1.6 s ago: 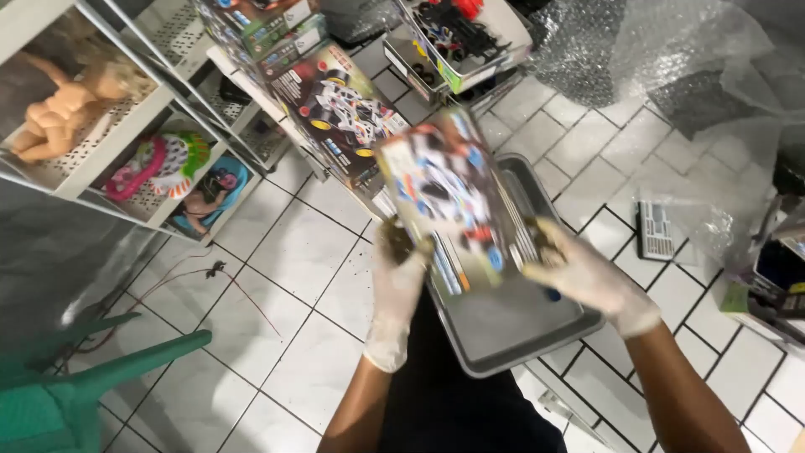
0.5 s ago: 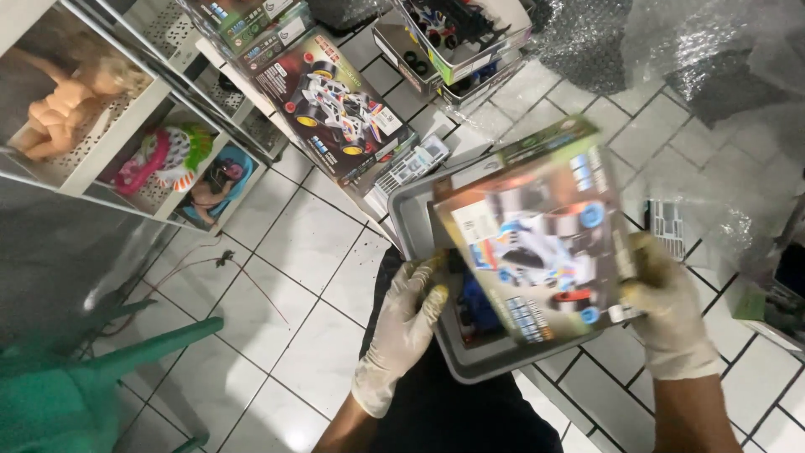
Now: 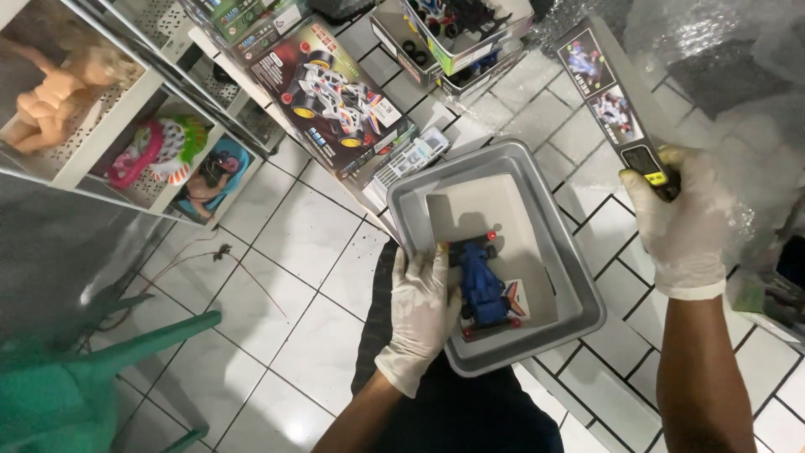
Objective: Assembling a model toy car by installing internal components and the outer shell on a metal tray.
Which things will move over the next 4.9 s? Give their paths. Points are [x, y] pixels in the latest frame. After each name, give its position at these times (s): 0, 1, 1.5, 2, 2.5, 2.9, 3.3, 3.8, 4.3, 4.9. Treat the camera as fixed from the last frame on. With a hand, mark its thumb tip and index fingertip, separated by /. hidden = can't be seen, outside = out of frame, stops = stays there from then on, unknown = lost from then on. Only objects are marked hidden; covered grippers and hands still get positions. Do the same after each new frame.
open cardboard box base: [493, 258] [458, 247] [479, 255] [481, 253] [478, 271] [470, 262] [468, 253] stops
black toy car chassis: [482, 286] [447, 278] [463, 265] [453, 234] [456, 249] [451, 236] [451, 234] [473, 241] [478, 249] [473, 260]
blue toy car shell: [481, 282] [449, 273] [464, 261] [454, 230] [456, 246] [451, 234] [451, 233] [471, 230] [478, 240] [470, 254]
left hand: [456, 288]/[444, 245] [389, 292]/[389, 260] [415, 300]/[416, 264] [430, 298]/[429, 278] [437, 298]/[428, 288] [436, 280]/[437, 271] [460, 272]/[446, 236] [449, 271]/[456, 199] [452, 250]/[458, 229] [457, 266]/[450, 270]
right hand: [631, 176]/[667, 157] [549, 271]/[553, 238] [555, 274]/[544, 265] [570, 267]/[554, 247] [537, 288]/[533, 275] [519, 268]/[522, 263] [471, 271]/[462, 240] [480, 232]/[479, 215] [494, 238]/[496, 233] [477, 267]/[478, 256]

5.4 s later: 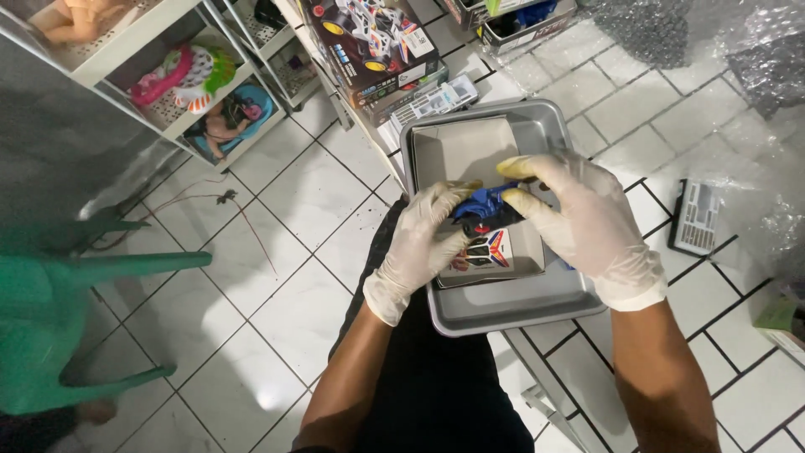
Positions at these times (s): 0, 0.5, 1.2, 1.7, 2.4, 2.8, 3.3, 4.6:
black toy car chassis: [483, 216] [473, 203] [466, 199] [450, 165] [446, 164] [452, 162] [440, 163] [438, 191]
blue toy car shell: [483, 204] [475, 189] [470, 187] [465, 158] [467, 152] [473, 155] [459, 157] [467, 195]
left hand: [488, 229]/[475, 193] [463, 207]/[456, 176] [469, 204]/[459, 167] [446, 162]/[463, 144] [443, 146]/[440, 150] [442, 159]/[455, 148] [424, 158]/[442, 149] [430, 197]/[453, 187]
right hand: [505, 198]/[512, 178] [488, 218]/[504, 175] [484, 239]/[492, 198] [493, 202]/[510, 198] [488, 193]/[500, 189] [489, 197]/[494, 197] [494, 195]/[494, 190] [481, 201]/[489, 181]

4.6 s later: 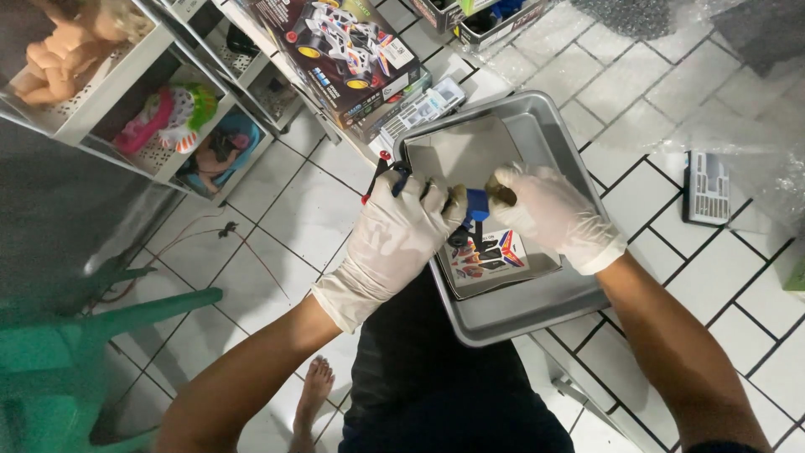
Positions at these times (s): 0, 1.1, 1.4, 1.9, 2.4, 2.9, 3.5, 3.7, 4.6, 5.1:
black toy car chassis: [440, 204] [437, 209] [452, 220] [463, 235] [431, 227] [448, 214] [467, 209] [470, 213] [456, 210] [461, 222]
blue toy car shell: [470, 204] [450, 197] [460, 206] [474, 221] [437, 213] [458, 199] [477, 189] [479, 199] [457, 183] [458, 209]
left hand: [433, 211]/[455, 198] [425, 198]/[447, 185] [433, 218]/[452, 191] [435, 225]/[462, 206] [419, 248]/[428, 200] [453, 218]/[450, 180] [461, 207]/[464, 171] [465, 215]/[464, 180] [467, 230]/[452, 188] [449, 242]/[458, 190]
right hand: [485, 204]/[489, 182] [489, 193]/[487, 186] [482, 207]/[492, 203] [494, 225]/[500, 222] [497, 203]/[502, 205] [479, 200]/[489, 171] [505, 199]/[500, 163] [500, 204]/[483, 166] [499, 187]/[489, 178] [507, 217]/[493, 142]

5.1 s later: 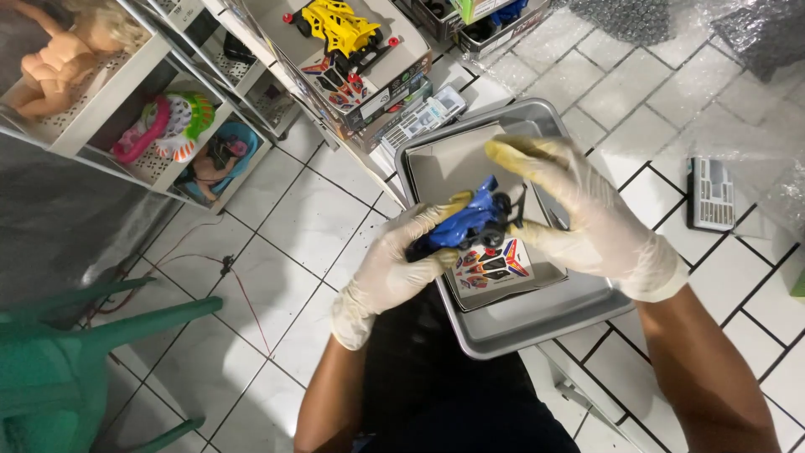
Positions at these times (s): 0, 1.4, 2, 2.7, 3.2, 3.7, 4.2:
black toy car chassis: [468, 234] [469, 201] [437, 200] [450, 207] [469, 208] [468, 211] [445, 206]
blue toy car shell: [465, 221] [466, 203] [479, 199] [481, 253] stops
left hand: [456, 254]/[465, 201] [457, 223]/[475, 192] [426, 215]/[414, 188] [434, 234]/[463, 192] [464, 234]/[472, 210] [470, 228]/[476, 208] [439, 214]/[454, 191]
right hand: [514, 228]/[500, 154] [470, 251]/[486, 171] [504, 237]/[497, 182] [481, 226]/[474, 191] [468, 223]/[462, 214] [469, 221]/[461, 207] [502, 187]/[506, 179]

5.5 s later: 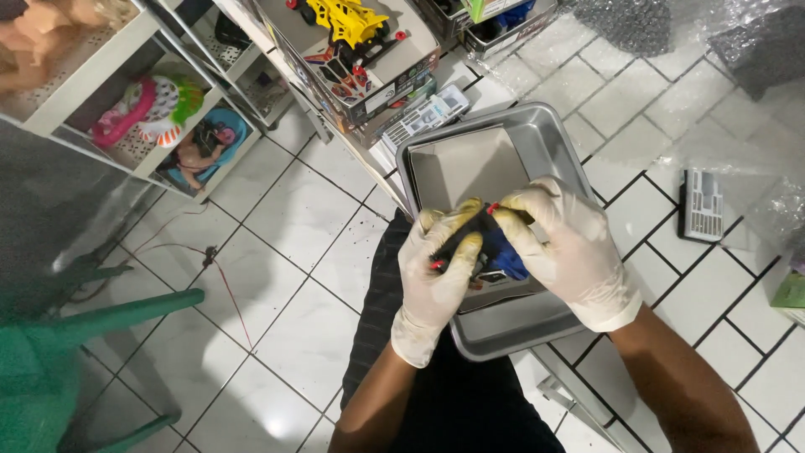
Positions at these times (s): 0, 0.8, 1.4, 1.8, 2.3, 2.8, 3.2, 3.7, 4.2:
black toy car chassis: [468, 239] [473, 237] [494, 226] [515, 218] [494, 210] [495, 223] [501, 224] [494, 232] [470, 238]
left hand: [481, 234]/[475, 213] [484, 234]/[471, 204] [508, 232]/[492, 180] [527, 214]/[507, 146] [504, 214]/[487, 140] [506, 220]/[481, 147] [507, 243]/[500, 168] [494, 250]/[493, 172] [468, 228]/[451, 176]
right hand: [495, 211]/[507, 209] [506, 203]/[515, 200] [496, 247]/[505, 241] [539, 224]/[544, 216] [537, 202]/[532, 181] [515, 216]/[532, 208] [517, 203]/[518, 173] [508, 196]/[514, 189] [499, 193]/[499, 186]

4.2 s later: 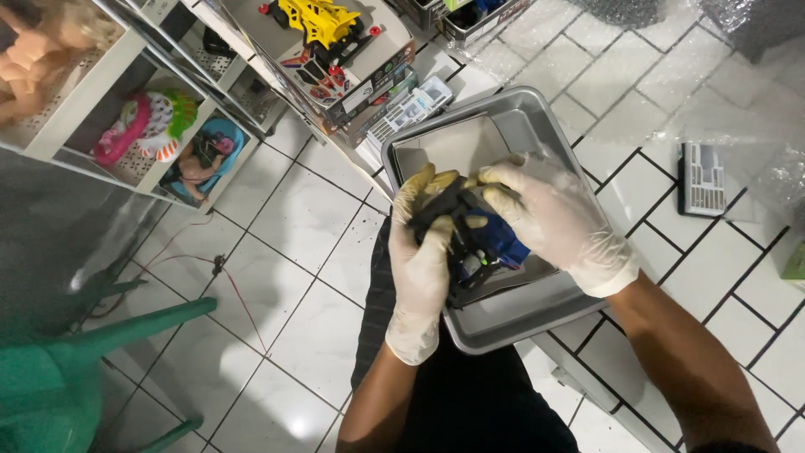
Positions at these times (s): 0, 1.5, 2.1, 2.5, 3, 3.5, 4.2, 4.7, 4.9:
left hand: [453, 223]/[432, 171] [453, 209]/[471, 192] [447, 213]/[448, 183] [442, 209]/[446, 180] [449, 210]/[460, 186] [447, 210]/[458, 186] [437, 207]/[450, 181] [440, 206]/[454, 184] [439, 203]/[458, 181]
right hand: [481, 185]/[482, 178] [468, 209]/[459, 192] [460, 217]/[447, 185] [462, 221]/[446, 191] [465, 210]/[452, 183] [467, 216]/[459, 194] [457, 215]/[453, 189] stops

